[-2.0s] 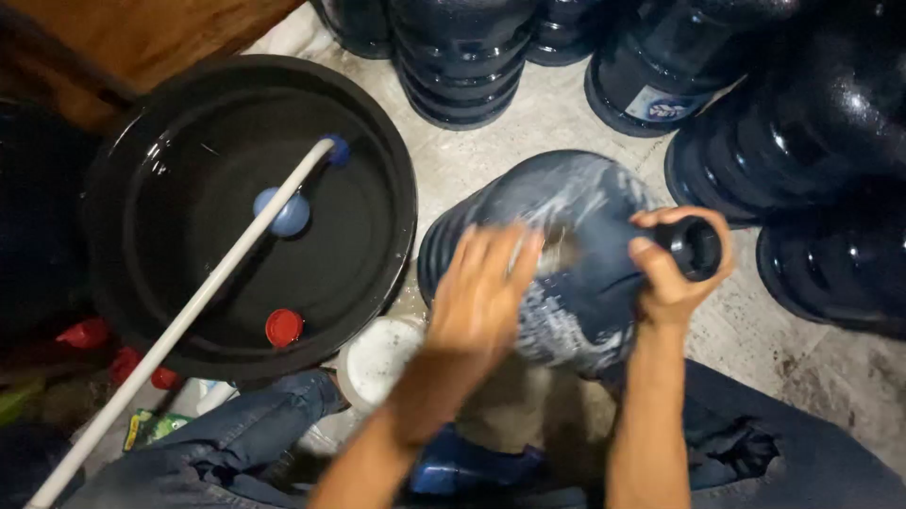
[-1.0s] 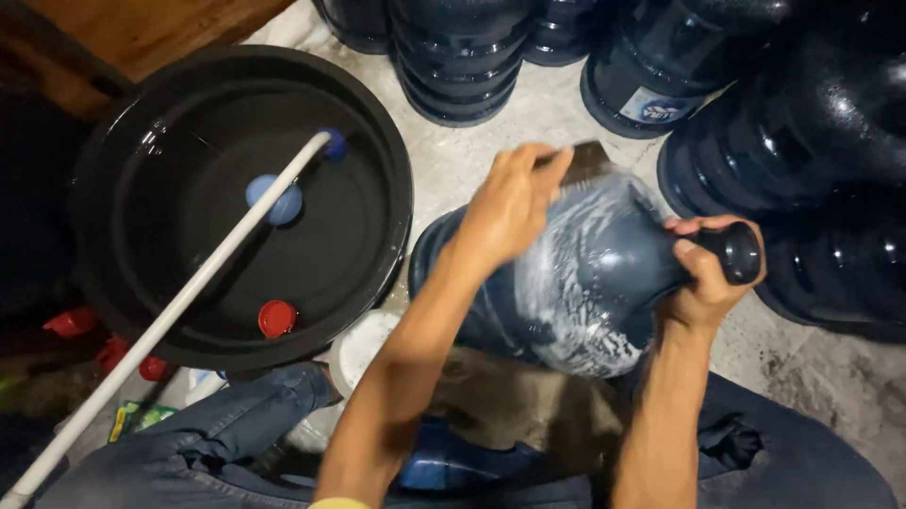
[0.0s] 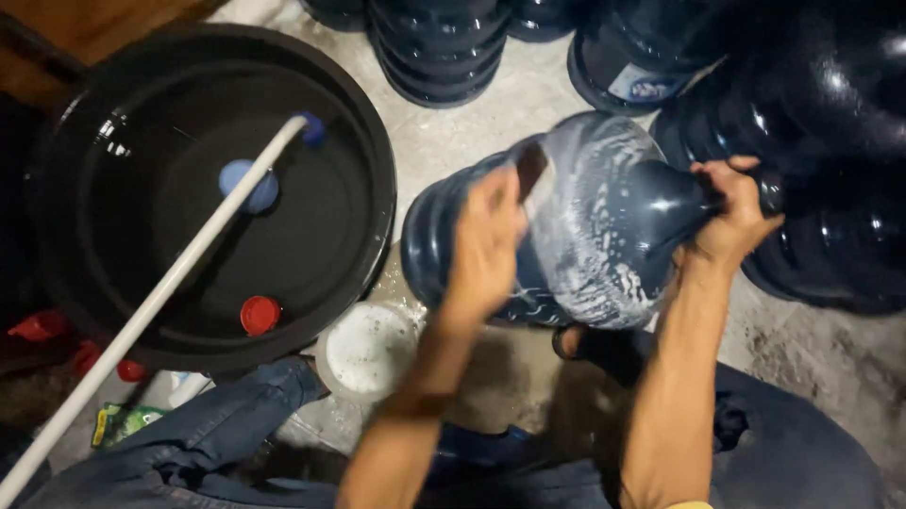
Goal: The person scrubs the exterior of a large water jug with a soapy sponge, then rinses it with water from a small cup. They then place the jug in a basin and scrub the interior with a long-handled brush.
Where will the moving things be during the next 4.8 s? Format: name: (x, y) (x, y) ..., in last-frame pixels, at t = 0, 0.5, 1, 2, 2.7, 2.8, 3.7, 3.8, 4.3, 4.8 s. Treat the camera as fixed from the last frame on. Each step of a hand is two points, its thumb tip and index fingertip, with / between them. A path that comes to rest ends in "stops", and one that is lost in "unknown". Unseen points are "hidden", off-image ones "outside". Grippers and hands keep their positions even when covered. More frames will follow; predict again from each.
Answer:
large soapy blue water jug: (566, 226) (562, 219) (557, 239) (546, 257) (543, 265) (554, 259) (547, 271) (555, 263) (543, 239) (542, 253)
small brown scrubbing sponge: (531, 173) (566, 169) (569, 165) (485, 220) (496, 156) (513, 213) (518, 154) (533, 205) (569, 265) (582, 329)
left hand: (514, 214)/(510, 172) (526, 210)/(545, 171) (526, 192)/(558, 160) (482, 258)/(465, 207) (486, 179)/(488, 145) (497, 247)/(500, 208) (488, 175)/(506, 137) (498, 233)/(526, 186) (558, 287)/(572, 271) (549, 362)/(575, 327)
right hand: (722, 171)/(732, 164) (686, 149)/(697, 144) (678, 177)/(686, 161) (686, 222)/(692, 187) (676, 183)/(693, 177) (693, 169)/(711, 168) (649, 179)/(668, 170) (657, 171)/(680, 161) (632, 158)/(671, 147) (655, 163)/(687, 158)

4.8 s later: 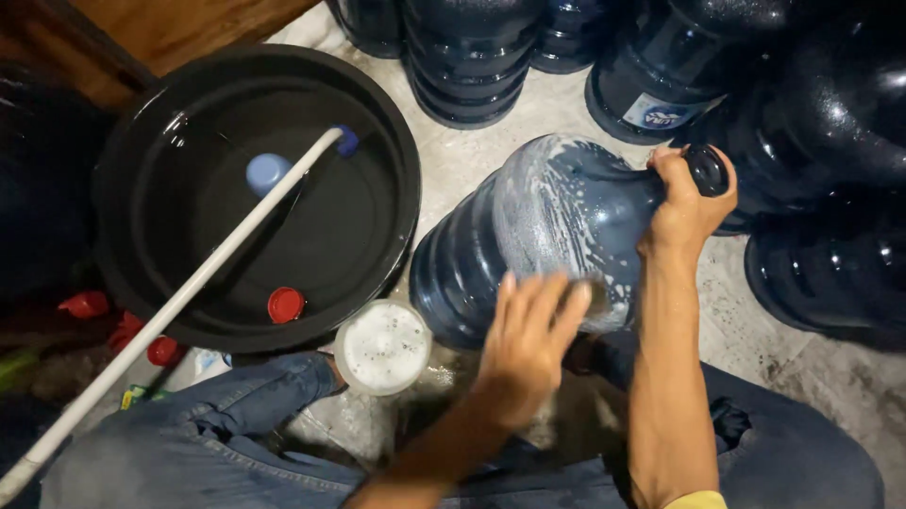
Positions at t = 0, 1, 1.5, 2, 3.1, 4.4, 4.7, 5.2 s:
small brown scrubbing sponge: (590, 296) (539, 240) (547, 244) (585, 270) (530, 277) (559, 123) (585, 242) (577, 196)
left hand: (559, 326)/(584, 293) (519, 262)/(529, 230) (530, 272)/(536, 242) (555, 327)/(577, 270) (521, 299)/(524, 272) (541, 132)/(543, 118) (550, 250)/(584, 237) (550, 217)/(565, 185)
right hand: (660, 153)/(689, 149) (690, 162)/(704, 157) (698, 178)/(708, 164) (685, 173)/(698, 159) (697, 171)/(709, 177) (664, 193)/(679, 173) (680, 193)/(693, 176) (698, 192)/(716, 174)

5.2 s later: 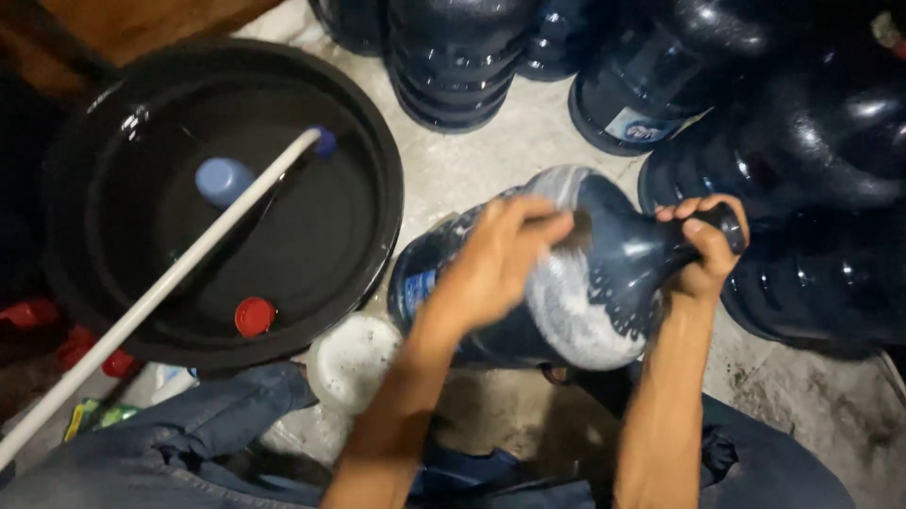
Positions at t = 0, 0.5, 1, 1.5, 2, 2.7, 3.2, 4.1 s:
large soapy blue water jug: (555, 269) (549, 268) (553, 248) (552, 271) (561, 268) (553, 269) (548, 262) (534, 280)
small brown scrubbing sponge: (572, 229) (509, 249) (439, 299) (469, 276) (510, 244) (462, 251) (452, 266) (459, 234)
left hand: (543, 249)/(560, 217) (502, 281)/(499, 243) (431, 294)/(432, 277) (377, 364)/(369, 360) (513, 272)/(497, 235) (467, 256)/(455, 234) (461, 275)/(440, 253) (471, 242)/(464, 229)
right hand: (688, 226)/(706, 208) (709, 229)/(718, 219) (707, 215)/(710, 220) (735, 241)/(735, 238) (731, 250)/(737, 242) (697, 238)/(710, 230) (701, 236)/(711, 222) (675, 256)/(681, 230)

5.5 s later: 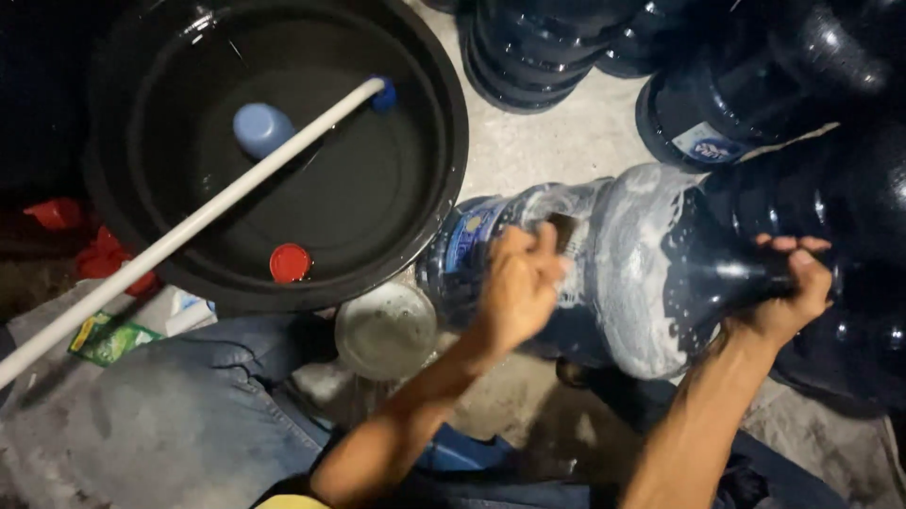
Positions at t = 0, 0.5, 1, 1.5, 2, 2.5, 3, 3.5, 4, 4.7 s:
large soapy blue water jug: (606, 269) (614, 266) (628, 262) (616, 273) (621, 264) (629, 247) (626, 287) (629, 294) (626, 299) (627, 288)
small brown scrubbing sponge: (561, 235) (537, 224) (542, 227) (544, 172) (528, 198) (507, 226) (488, 281) (486, 251) (496, 263) (476, 260)
left hand: (562, 266)/(566, 254) (545, 245)/(542, 224) (544, 254)/(532, 218) (541, 186)/(537, 159) (514, 226)/(521, 189) (505, 255)/(500, 218) (484, 266)/(473, 236) (507, 258)/(460, 230) (521, 262)/(474, 240) (501, 264)/(457, 235)
right hand: (805, 257)/(812, 244) (805, 270)/(804, 269) (822, 273)/(814, 274) (798, 275)/(813, 264) (808, 268)/(820, 260) (806, 260)/(813, 245) (824, 306)/(836, 301) (830, 324)/(840, 315) (824, 327)/(832, 306) (833, 329)/(836, 323)

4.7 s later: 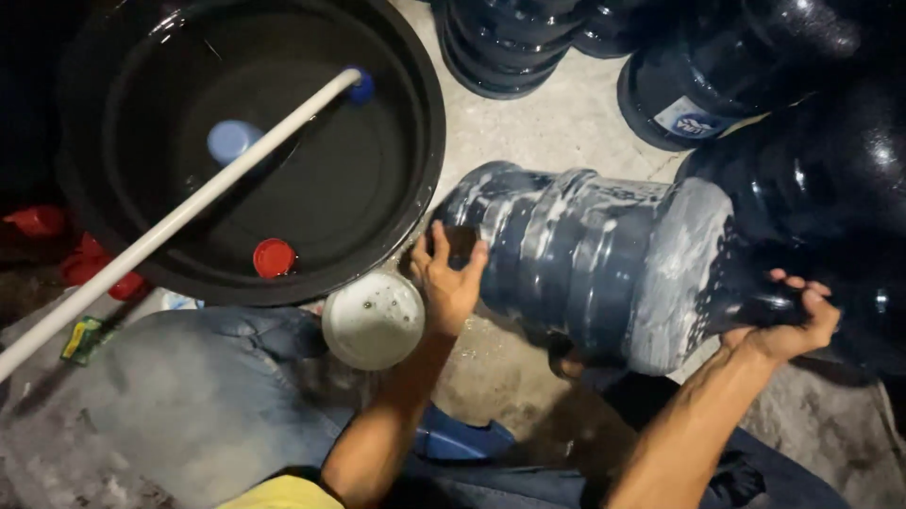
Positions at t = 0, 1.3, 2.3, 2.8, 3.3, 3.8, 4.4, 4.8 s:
large soapy blue water jug: (612, 269) (611, 255) (605, 272) (606, 260) (608, 253) stops
small brown scrubbing sponge: (459, 246) (589, 288) (567, 237) (563, 178) (546, 260) (546, 289) (580, 326) (565, 183)
left hand: (483, 249)/(439, 223) (610, 326)/(587, 254) (594, 261)/(556, 200) (557, 217)/(569, 145) (553, 276)/(546, 224) (549, 317)/(538, 273) (601, 360)/(581, 323) (559, 200)/(567, 148)
right hand: (812, 297)/(814, 291) (815, 291)/(808, 295) (794, 285)/(801, 276) (794, 270)/(800, 271) (806, 269)/(809, 269) (794, 263)/(792, 267) (787, 248)/(784, 251) (765, 266)/(784, 255)

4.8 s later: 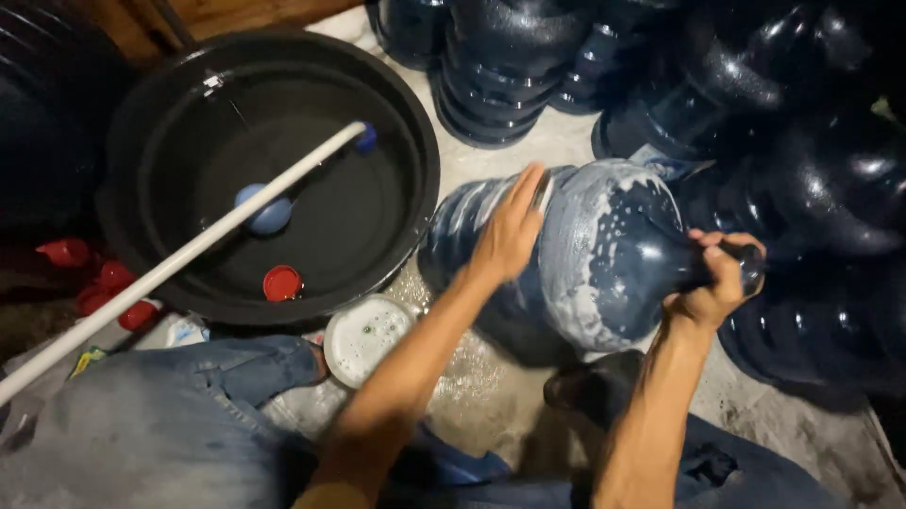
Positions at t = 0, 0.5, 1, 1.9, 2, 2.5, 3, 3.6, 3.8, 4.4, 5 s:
large soapy blue water jug: (580, 254) (575, 265) (581, 267) (597, 265) (597, 265) (596, 265) (596, 261) (583, 257) (579, 256) (583, 268) (589, 272)
small brown scrubbing sponge: (539, 194) (558, 274) (514, 282) (450, 294) (524, 286) hidden hidden hidden (563, 205) (499, 206) (490, 232)
left hand: (535, 208)/(540, 166) (568, 295)/(557, 251) (544, 324)/(544, 281) (458, 303)/(454, 278) (527, 304)/(520, 254) (560, 245)/(556, 207) (591, 246)/(590, 192) (597, 324)/(585, 274) (572, 229)/(558, 180) (508, 226)/(498, 197) (490, 249)/(486, 214)
right hand: (712, 254)/(727, 244) (734, 248)/(736, 249) (759, 250)/(753, 254) (771, 251)/(784, 263) (766, 248)/(789, 252) (762, 249)/(767, 251) (748, 233)/(754, 240) (741, 237)/(757, 232) (730, 238)/(733, 248) (744, 248)/(745, 253) (748, 246)/(754, 245)

